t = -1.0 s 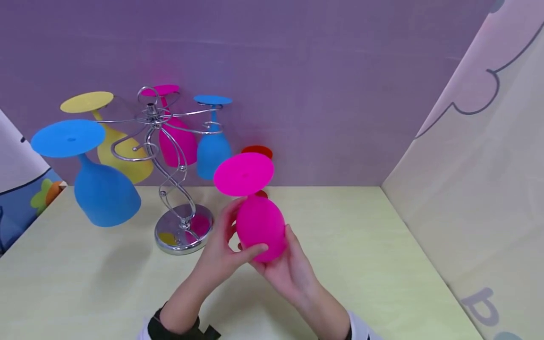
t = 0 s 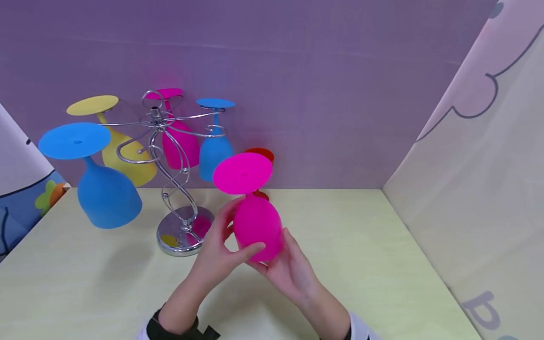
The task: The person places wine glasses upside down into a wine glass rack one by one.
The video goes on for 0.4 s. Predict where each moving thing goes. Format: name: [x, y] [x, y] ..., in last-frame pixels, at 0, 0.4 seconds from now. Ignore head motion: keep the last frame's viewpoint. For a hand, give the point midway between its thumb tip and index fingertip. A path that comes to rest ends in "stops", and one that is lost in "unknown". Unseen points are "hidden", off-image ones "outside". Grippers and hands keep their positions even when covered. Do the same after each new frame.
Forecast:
pink plastic wine glass: [253, 213] [242, 204]
left hand: [251, 216] [238, 209]

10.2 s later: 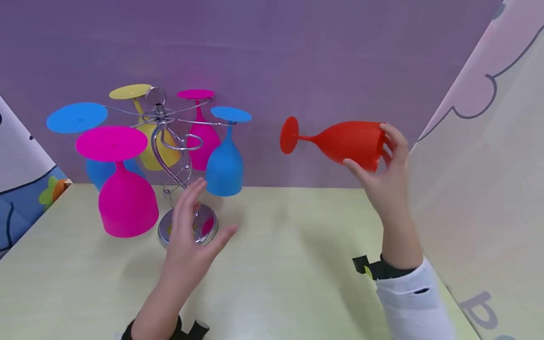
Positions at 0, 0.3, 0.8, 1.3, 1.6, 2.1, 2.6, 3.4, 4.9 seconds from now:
red plastic wine glass: [340, 143] [343, 154] [328, 179] [310, 190] [293, 198] [274, 211] [272, 213] [274, 213] [268, 208]
left hand: [222, 201] [243, 200] [250, 202] [254, 204] [258, 205] [260, 208] [266, 214] [270, 217] [265, 212]
right hand: [355, 144] [364, 159] [350, 183] [326, 193] [305, 202] [285, 212] [281, 215] [282, 214] [291, 210]

